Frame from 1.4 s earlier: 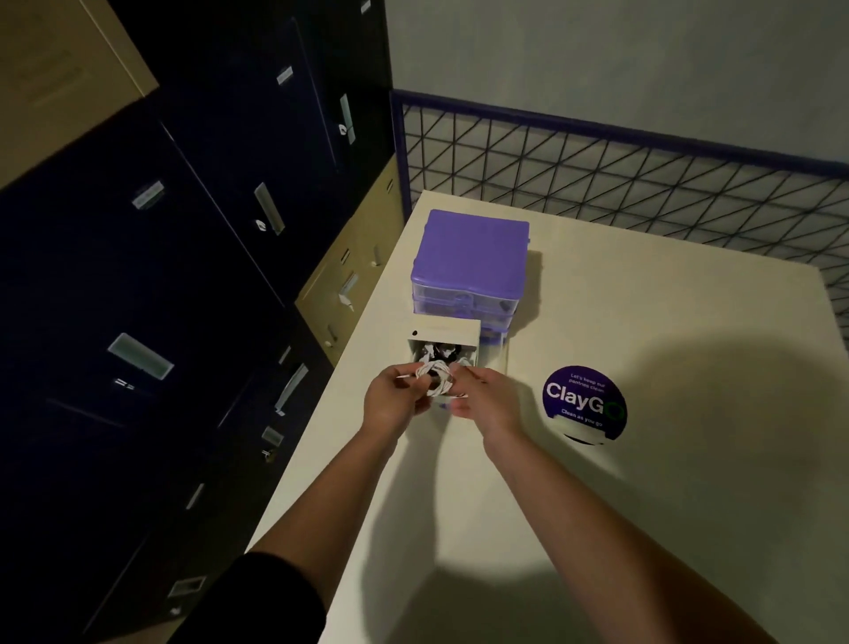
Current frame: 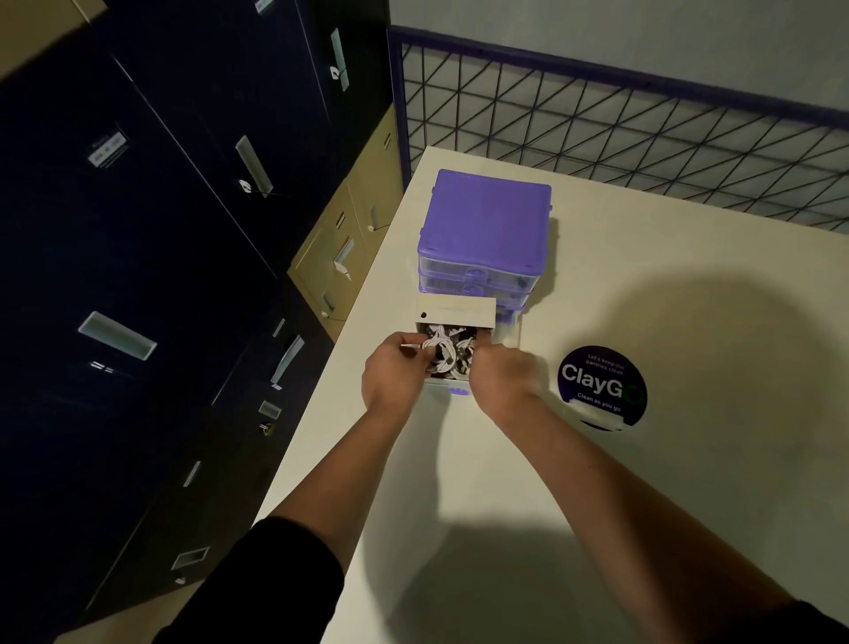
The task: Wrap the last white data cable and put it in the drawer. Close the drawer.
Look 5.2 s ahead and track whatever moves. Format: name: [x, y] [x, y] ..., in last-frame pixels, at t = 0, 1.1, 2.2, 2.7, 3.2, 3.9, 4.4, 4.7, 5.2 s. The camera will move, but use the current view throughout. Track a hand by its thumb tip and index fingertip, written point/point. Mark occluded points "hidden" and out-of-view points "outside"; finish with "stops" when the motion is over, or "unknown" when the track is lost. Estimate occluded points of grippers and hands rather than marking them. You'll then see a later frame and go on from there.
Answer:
coiled white data cable: [443, 351] [448, 351] [471, 367] [471, 367] hidden hidden hidden hidden hidden
small white box with hinged lid: [454, 335] [454, 335] [465, 341] [465, 345] [463, 351] stops
left hand: [432, 345]/[428, 342] [431, 359]/[434, 342] [437, 323]/[428, 314] [458, 318]/[437, 329] [455, 338]/[443, 344] [449, 346]/[419, 331] [446, 354]/[421, 335] [441, 358]/[421, 329] [439, 354]/[429, 318]
right hand: [497, 358]/[490, 321] [462, 350]/[458, 345] [492, 328]/[498, 311] [490, 335]/[498, 330] [481, 349]/[495, 332] [480, 373]/[496, 328] [475, 367]/[489, 324] [474, 365]/[502, 320] [472, 362]/[501, 323]

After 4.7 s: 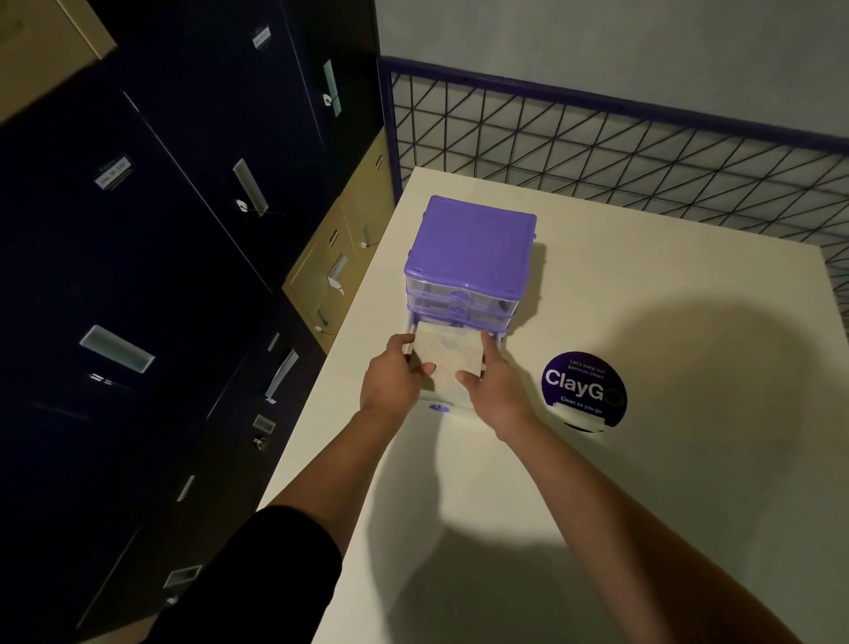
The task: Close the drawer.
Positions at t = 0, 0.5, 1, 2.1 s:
left hand: [429, 364]/[410, 337] [427, 361]/[417, 327] [439, 360]/[427, 338] [443, 366]/[435, 351]
right hand: [461, 370]/[486, 327] [458, 368]/[486, 330] [475, 368]/[490, 344] [483, 388]/[491, 348]

